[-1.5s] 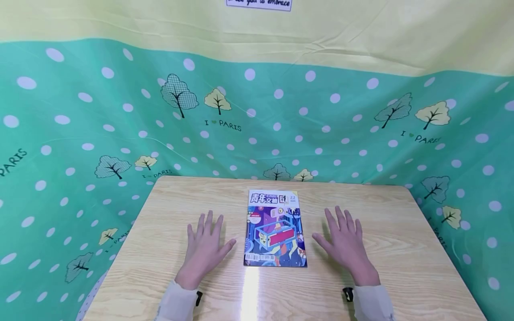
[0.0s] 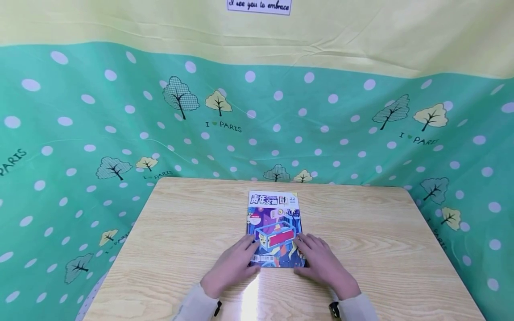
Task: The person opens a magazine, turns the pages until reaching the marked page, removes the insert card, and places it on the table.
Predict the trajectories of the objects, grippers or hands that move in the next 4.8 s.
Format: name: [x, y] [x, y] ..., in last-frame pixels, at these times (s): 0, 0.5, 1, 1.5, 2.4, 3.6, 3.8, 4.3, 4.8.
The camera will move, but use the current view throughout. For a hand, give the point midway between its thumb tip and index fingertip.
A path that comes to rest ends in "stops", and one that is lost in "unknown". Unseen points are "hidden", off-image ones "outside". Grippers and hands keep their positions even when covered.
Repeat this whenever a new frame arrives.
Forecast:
colorful magazine: [275, 228] [275, 228] [275, 227] [275, 228] [273, 225] [250, 225] stops
left hand: [257, 257] [256, 258] [256, 258] [255, 259] [247, 232] [195, 242] [186, 245] [179, 253] [179, 255]
right hand: [291, 256] [292, 257] [294, 255] [299, 248] [266, 235] [283, 246] [285, 251] [286, 256] [288, 256]

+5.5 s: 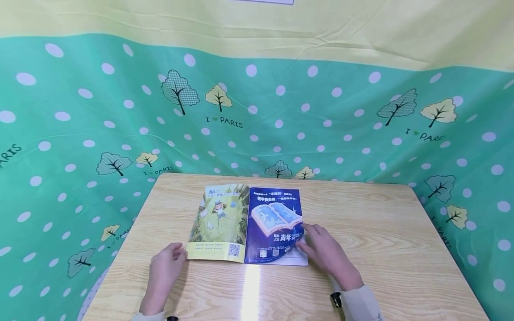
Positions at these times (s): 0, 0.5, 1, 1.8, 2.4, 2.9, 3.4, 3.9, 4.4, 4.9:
left hand: [177, 251] [196, 238] [236, 232] [247, 234] [219, 233] [192, 237] [182, 243] [179, 248] stops
right hand: [297, 236] [293, 236] [280, 230] [267, 233] [278, 236] [285, 242] [287, 249] [289, 252] stops

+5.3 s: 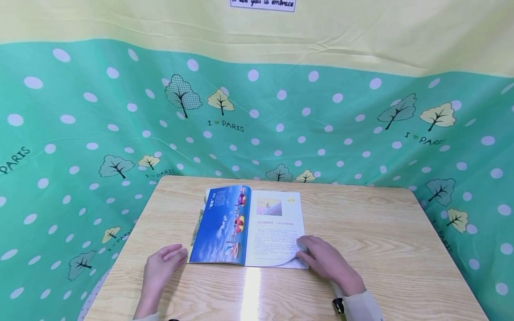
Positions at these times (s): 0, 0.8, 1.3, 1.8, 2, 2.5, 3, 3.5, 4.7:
left hand: [179, 250] [207, 236] [226, 235] [240, 231] [241, 233] [238, 233] [210, 234] [191, 244] [182, 256]
right hand: [294, 249] [292, 246] [280, 239] [266, 238] [264, 238] [266, 238] [279, 240] [285, 246] [287, 257]

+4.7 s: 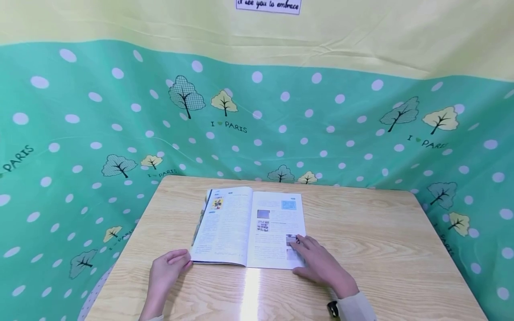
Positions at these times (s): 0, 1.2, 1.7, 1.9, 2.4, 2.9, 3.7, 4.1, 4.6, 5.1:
left hand: [183, 256] [196, 243] [230, 237] [242, 236] [256, 241] [252, 242] [209, 245] [197, 248] [189, 252] [185, 254]
right hand: [289, 258] [299, 240] [290, 237] [283, 236] [274, 236] [276, 236] [288, 247] [289, 252] [289, 258] [289, 258]

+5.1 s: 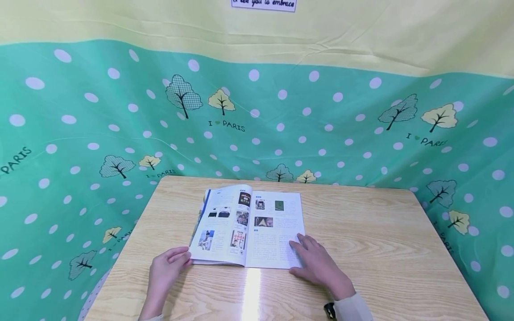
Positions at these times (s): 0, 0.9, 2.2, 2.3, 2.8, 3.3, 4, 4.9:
left hand: [183, 254] [180, 254] [237, 241] [240, 241] [244, 242] [218, 239] [190, 247] [184, 255]
right hand: [288, 258] [292, 243] [273, 237] [271, 237] [269, 236] [280, 242] [287, 256] [289, 258]

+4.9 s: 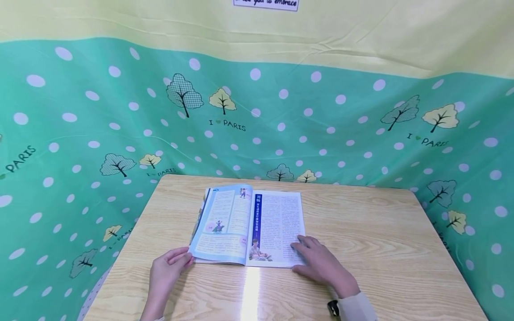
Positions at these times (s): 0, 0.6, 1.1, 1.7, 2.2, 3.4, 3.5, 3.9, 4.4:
left hand: [184, 254] [180, 247] [200, 239] [234, 234] [242, 235] [216, 236] [211, 237] [194, 243] [185, 247]
right hand: [289, 258] [294, 247] [300, 238] [289, 233] [274, 234] [283, 247] [284, 252] unknown

